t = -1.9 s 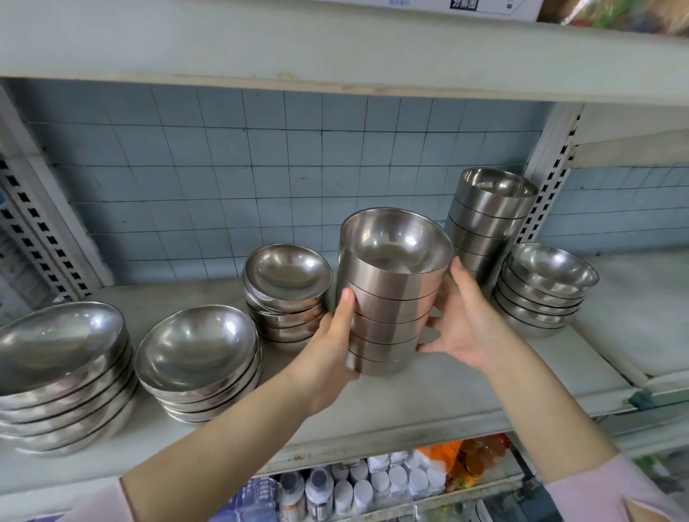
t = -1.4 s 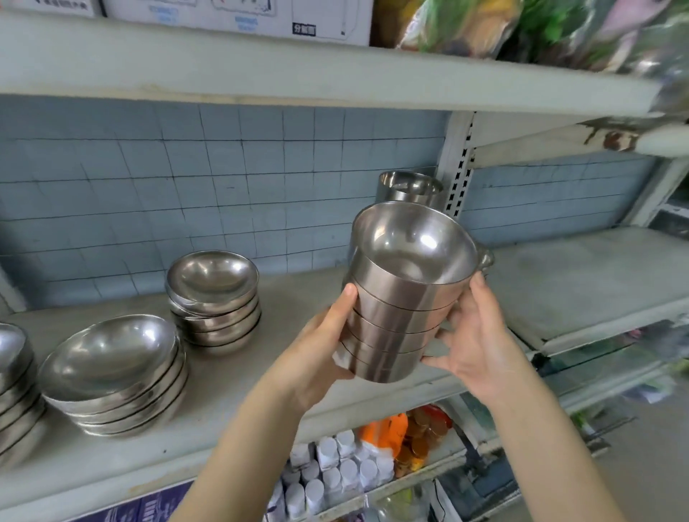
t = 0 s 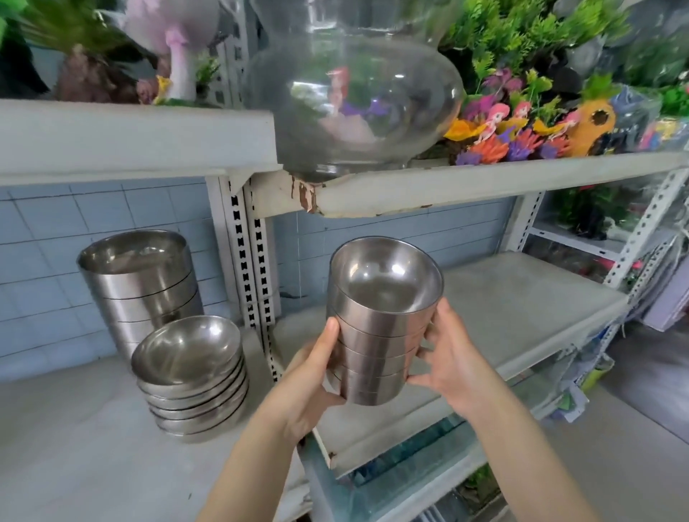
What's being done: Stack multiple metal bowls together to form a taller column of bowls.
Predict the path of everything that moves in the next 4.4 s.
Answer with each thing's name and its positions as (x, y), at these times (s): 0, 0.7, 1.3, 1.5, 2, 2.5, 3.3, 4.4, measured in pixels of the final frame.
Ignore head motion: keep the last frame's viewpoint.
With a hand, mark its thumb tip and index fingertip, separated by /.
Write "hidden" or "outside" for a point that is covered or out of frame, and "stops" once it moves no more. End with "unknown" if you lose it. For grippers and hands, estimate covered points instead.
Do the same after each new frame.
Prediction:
tall stack of deep steel bowls: (379, 321) (377, 295) (375, 297) (366, 292) (335, 279) (328, 278) (321, 266) (321, 266)
left hand: (336, 319)/(358, 326) (342, 301)/(354, 333) (393, 354)/(329, 316) (386, 348)/(327, 312) (348, 323)/(308, 291) (343, 316)/(296, 288) (300, 315)/(282, 288) (159, 371)/(117, 320)
right hand: (436, 293)/(409, 295) (407, 262)/(374, 274) (397, 295)/(383, 237) (379, 299)/(372, 244) (345, 271)/(339, 239) (338, 267)/(339, 246) (350, 272)/(347, 260) (153, 282)/(185, 251)

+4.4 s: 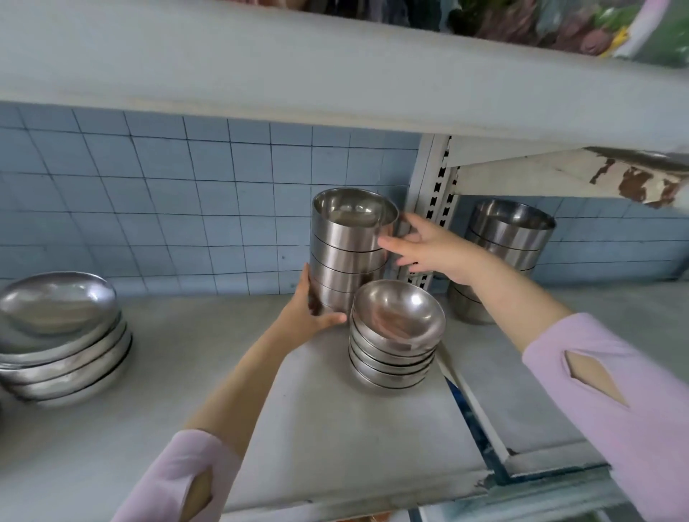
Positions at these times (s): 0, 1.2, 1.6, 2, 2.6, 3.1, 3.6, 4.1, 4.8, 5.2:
tall stack of deep steel bowls: (347, 251) (240, 325) (241, 328) (281, 362) outside outside (617, 304) (597, 278) (575, 264) (572, 262)
left hand: (347, 320)/(311, 265) (238, 408)/(219, 334) (239, 414)/(216, 338) (276, 483)/(226, 361) outside/(651, 501) outside/(598, 359) (624, 376)/(552, 315) (589, 334)/(548, 291) (584, 312)/(524, 276) (571, 310)/(520, 272)
right hand: (376, 241)/(389, 216) (259, 312)/(270, 256) (289, 288)/(265, 290) (358, 323)/(310, 324) outside outside outside/(629, 282) (646, 265)/(604, 259) (604, 276)/(586, 247) (606, 261)/(584, 234)

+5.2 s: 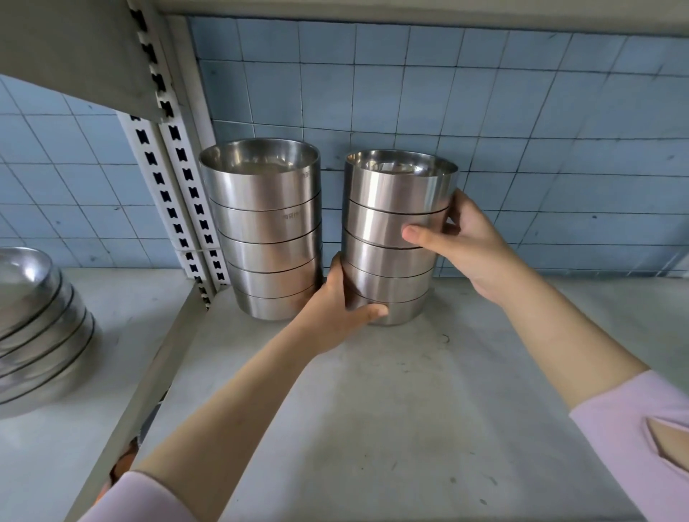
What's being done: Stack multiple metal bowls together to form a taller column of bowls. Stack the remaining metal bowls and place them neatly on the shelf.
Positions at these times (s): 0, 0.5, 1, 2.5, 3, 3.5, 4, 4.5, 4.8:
right hand: (406, 232)/(418, 193) (408, 240)/(419, 200) (421, 240)/(432, 204) unknown

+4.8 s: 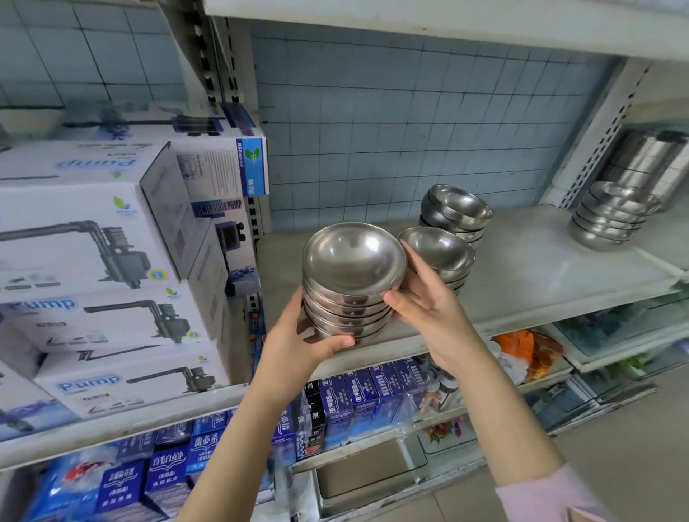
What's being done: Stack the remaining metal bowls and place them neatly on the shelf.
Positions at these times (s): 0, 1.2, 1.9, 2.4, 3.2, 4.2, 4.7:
stack of shallow steel bowls: (351, 282) outside outside outside outside outside outside
left hand: (357, 339)/(320, 281) outside outside outside outside/(686, 193) outside/(683, 191) outside
right hand: (381, 299)/(398, 241) outside outside outside outside outside outside

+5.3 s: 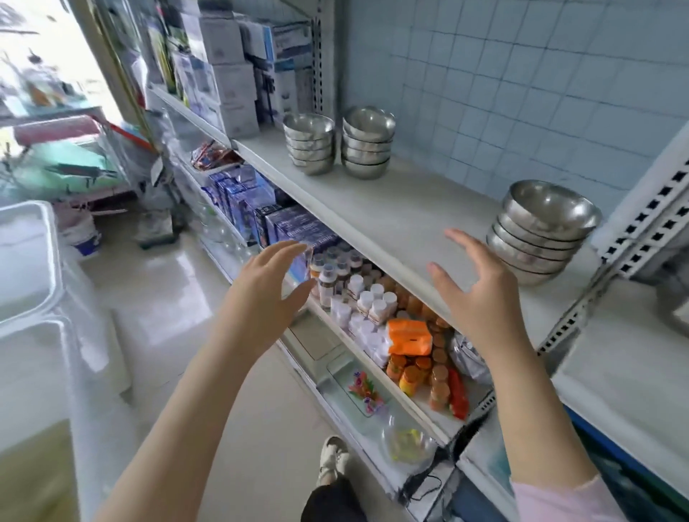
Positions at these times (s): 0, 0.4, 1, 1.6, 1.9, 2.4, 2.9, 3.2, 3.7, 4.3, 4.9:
stack of shallow steel bowls: (367, 141) (367, 141) (367, 136) (364, 155) (362, 154) (364, 158) (364, 159) (363, 158) (365, 158) (368, 161) (369, 162)
left hand: (312, 281)/(305, 244) (305, 185)/(299, 162) (357, 176)/(340, 148) (345, 172)/(350, 160) (343, 154)/(356, 142) (344, 161)/(358, 147) (342, 169)/(358, 154) (341, 170)/(359, 155) (340, 174)/(354, 147) (346, 182)/(362, 162) (346, 181)/(360, 160)
right hand: (430, 266)/(442, 233) (377, 161)/(392, 141) (360, 133)/(388, 129) (353, 158)/(389, 147) (353, 155)/(401, 140) (351, 160)/(401, 148) (343, 159)/(399, 145) (341, 164)/(396, 146) (350, 175)/(385, 157) (347, 173)/(385, 153) (355, 181)/(381, 154)

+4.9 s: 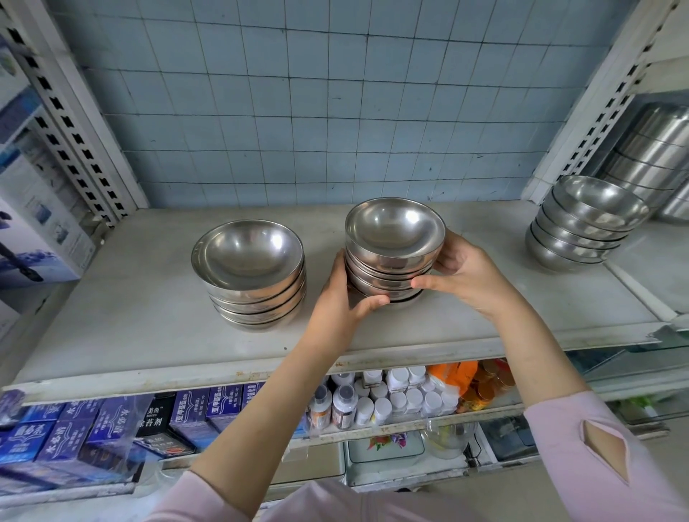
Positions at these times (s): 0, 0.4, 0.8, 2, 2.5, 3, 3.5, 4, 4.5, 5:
stack of shallow steel bowls: (392, 250) (391, 250) (403, 253) outside outside outside outside outside hidden hidden
left hand: (389, 295)/(360, 253) (394, 300)/(357, 250) (398, 312)/(370, 256) outside outside outside outside outside outside outside/(660, 367)
right hand: (413, 288)/(415, 233) (409, 287)/(414, 232) (437, 258)/(429, 232) outside outside outside outside outside outside outside

